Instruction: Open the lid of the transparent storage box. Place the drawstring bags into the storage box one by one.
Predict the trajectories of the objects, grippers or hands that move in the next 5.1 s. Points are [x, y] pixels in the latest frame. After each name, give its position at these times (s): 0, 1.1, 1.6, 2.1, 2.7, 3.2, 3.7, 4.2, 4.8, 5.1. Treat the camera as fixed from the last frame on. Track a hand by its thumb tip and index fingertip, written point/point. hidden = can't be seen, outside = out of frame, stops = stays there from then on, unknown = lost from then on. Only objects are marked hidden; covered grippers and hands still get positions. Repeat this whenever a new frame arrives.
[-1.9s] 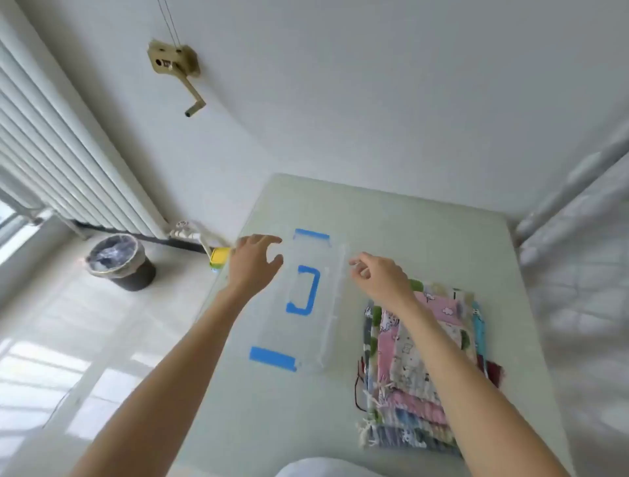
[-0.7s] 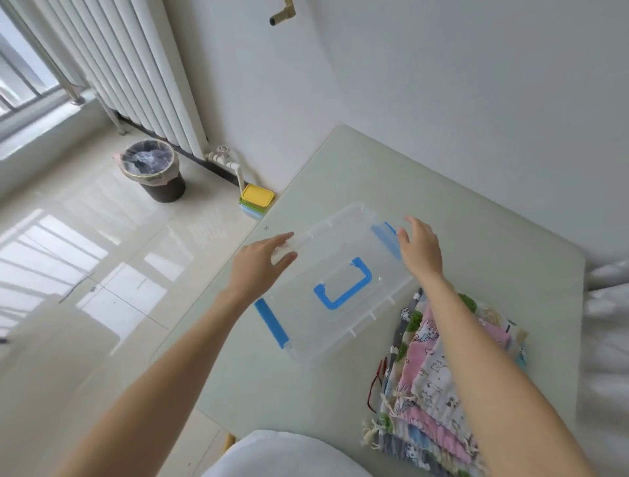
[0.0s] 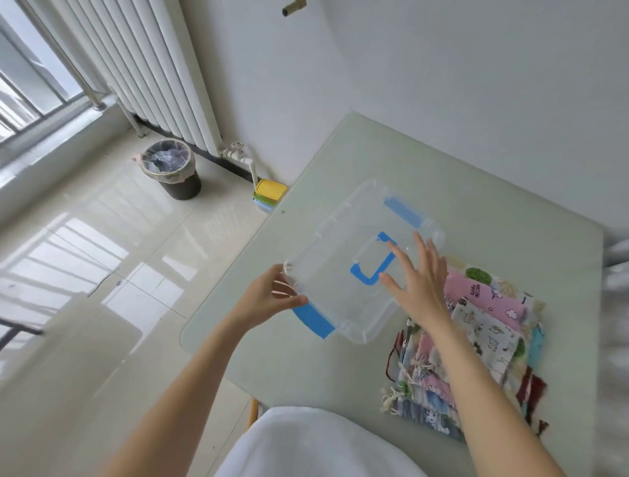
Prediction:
clear lid with blue handle: [364, 256] [283, 200] [302, 249] [285, 252] stops
clear storage box with blue latches: [360, 270] [358, 305] stops
small cream animal-print drawstring bag: [486, 337] [486, 337] [486, 337] [486, 337] [486, 337] [486, 337] [486, 337] [470, 370] [458, 382] [456, 375]
left hand: [305, 299]/[298, 275] [220, 215]/[217, 206] [252, 257]/[247, 242] [309, 258]/[310, 242] [323, 281]/[324, 257] [446, 372]/[453, 349] [429, 369]/[434, 359] [413, 378]/[415, 385] [412, 358]/[406, 381] [427, 349]/[410, 367]
right hand: [381, 271]/[389, 242] [319, 230]/[331, 203] [299, 278]/[296, 268] [356, 276]/[349, 268] [399, 330]/[413, 301] [493, 410]/[494, 395] [486, 411]/[491, 397] [501, 434]/[503, 431] [528, 446]/[514, 466] [526, 429]/[513, 449]

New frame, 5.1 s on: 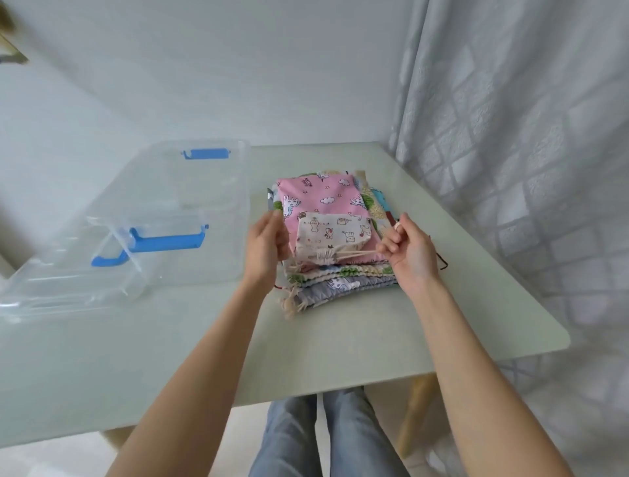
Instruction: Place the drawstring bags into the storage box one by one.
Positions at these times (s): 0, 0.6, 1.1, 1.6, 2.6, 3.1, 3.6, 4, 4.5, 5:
left hand: [279, 214]/[271, 233] [287, 179]/[320, 184] [317, 221]/[320, 214] [334, 231]/[317, 206] [312, 212]/[317, 203] [291, 210]/[291, 203] [324, 232]/[322, 215] [311, 221]/[314, 206] [326, 229]/[326, 222] [330, 231]/[320, 236]
right hand: [397, 216]/[400, 234] [316, 204]/[313, 208] [323, 214]/[325, 209] [328, 208]/[326, 214] [319, 218]/[319, 207] [364, 187]/[358, 193] [361, 192]/[370, 214] [340, 221]/[341, 227] [344, 208]/[351, 217] [354, 196]/[348, 203]

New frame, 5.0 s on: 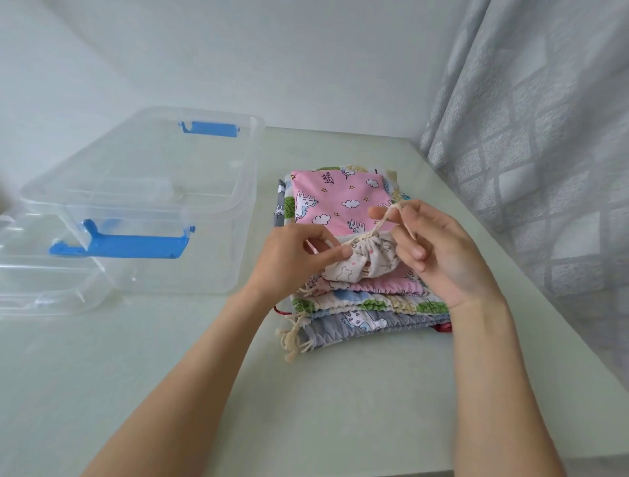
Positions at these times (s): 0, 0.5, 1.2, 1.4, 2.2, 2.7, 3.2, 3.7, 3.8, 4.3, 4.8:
small cream animal-print drawstring bag: [362, 259] [354, 268] [352, 273] [351, 268] [350, 271] [344, 269] [349, 256] [347, 260] [347, 261] [352, 261] [351, 257]
left hand: [355, 249]/[342, 255] [345, 234]/[358, 225] [350, 240]/[347, 222] [347, 231]/[343, 220] [354, 243]/[349, 229] [338, 240]/[346, 234] [335, 213]/[345, 205] [347, 238]/[348, 227] [346, 237]/[344, 231] [350, 231]/[347, 223] [334, 217]/[336, 214]
right hand: [400, 210]/[389, 219] [369, 232]/[370, 221] [347, 232]/[348, 236] [352, 228]/[351, 231] [359, 225]/[345, 230] [342, 238]/[339, 229] [358, 216]/[364, 213] [355, 224]/[364, 227] [355, 225]/[363, 227] [354, 229]/[361, 218] [367, 220]/[372, 217]

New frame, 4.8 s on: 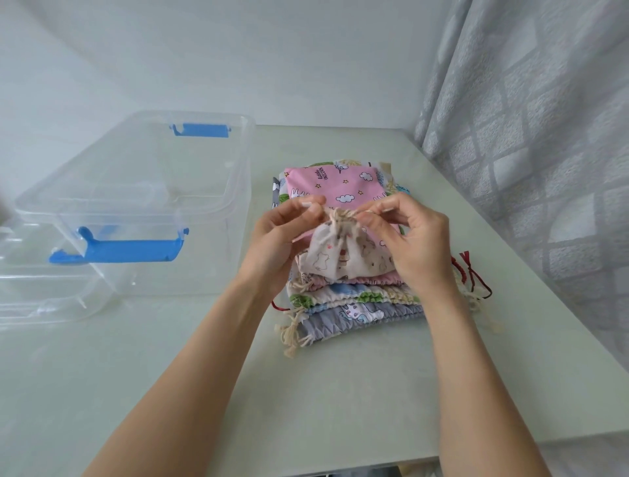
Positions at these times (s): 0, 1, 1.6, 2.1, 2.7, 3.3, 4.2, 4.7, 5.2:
small cream animal-print drawstring bag: [345, 251] [348, 254] [356, 257] [317, 151] [161, 134] [200, 223] stops
pink unicorn-print drawstring bag: [337, 195] [337, 195] [337, 195] [337, 195] [337, 195] [337, 195] [351, 212] [347, 214] [347, 220]
left hand: [327, 212]/[328, 209] [330, 215]/[336, 215] [347, 220]/[359, 214] [288, 150]/[282, 137] [124, 126]/[131, 102] [342, 222]/[345, 211] [286, 247]/[290, 258] [257, 202]/[262, 220] [338, 271]/[327, 254]
right hand: [359, 214]/[364, 210] [371, 213]/[379, 211] [354, 264]/[373, 198] [344, 44]/[342, 33] [154, 118]/[167, 105] [356, 215]/[352, 213] [429, 256]/[428, 261] [500, 204]/[509, 217] [400, 250]/[420, 261]

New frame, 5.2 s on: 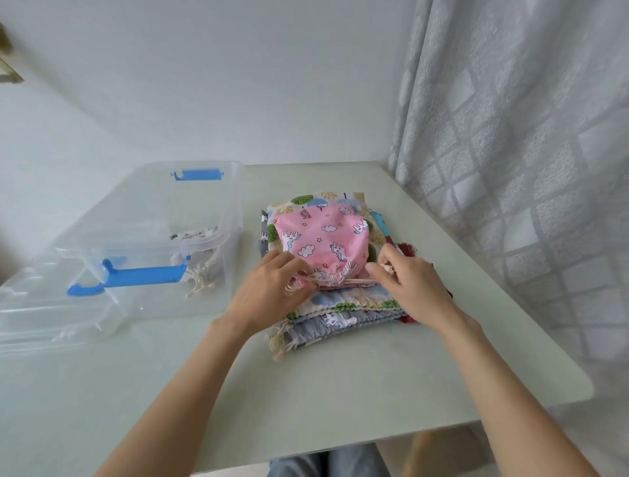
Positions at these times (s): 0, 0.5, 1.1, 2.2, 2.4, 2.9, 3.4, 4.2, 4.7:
pink unicorn-print drawstring bag: [324, 243] [320, 243] [316, 240] [316, 245] [315, 240] [313, 231] [308, 239] [314, 234] [318, 238]
left hand: [317, 285]/[308, 273] [300, 272]/[306, 263] [314, 220]/[315, 202] [323, 241]/[318, 221] [326, 249]/[324, 248] [312, 233]/[321, 245] [313, 238]/[316, 234] [312, 243]/[302, 244] [302, 247]/[296, 246]
right hand: [367, 264]/[385, 272] [375, 260]/[370, 259] [313, 236]/[308, 234] [328, 239]/[321, 234] [333, 233]/[325, 229] [329, 244]/[331, 241] [326, 238]/[327, 229] [373, 211]/[367, 219] [371, 222]/[370, 223]

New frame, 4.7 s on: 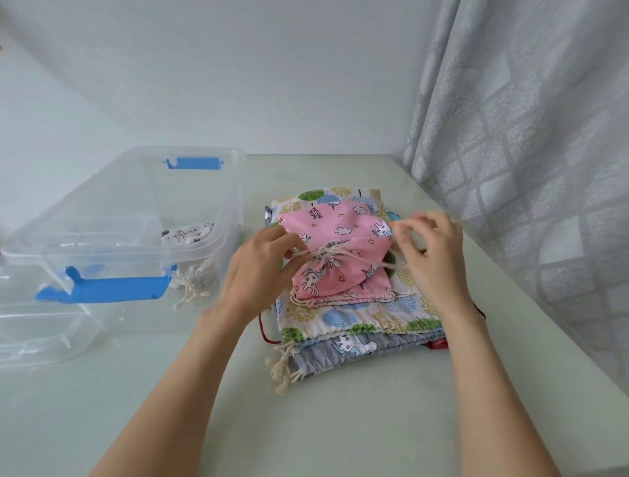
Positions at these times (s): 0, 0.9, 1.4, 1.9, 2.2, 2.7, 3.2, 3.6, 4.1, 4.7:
left hand: [313, 253]/[305, 251] [324, 254]/[318, 253] [334, 254]/[328, 257] [332, 255]/[319, 261] [333, 239]/[319, 257] [334, 277]/[344, 253] [338, 272]/[343, 244] [307, 228]/[313, 238] [338, 247]/[331, 226] [334, 266]/[331, 250]
right hand: [395, 227]/[392, 227] [364, 247]/[363, 260] [380, 239]/[382, 256] [390, 214]/[372, 226] [363, 231]/[350, 228] [341, 253]/[341, 249] [334, 262]/[328, 261] [331, 254]/[332, 260] [333, 250]/[330, 259] [338, 251]/[327, 258]

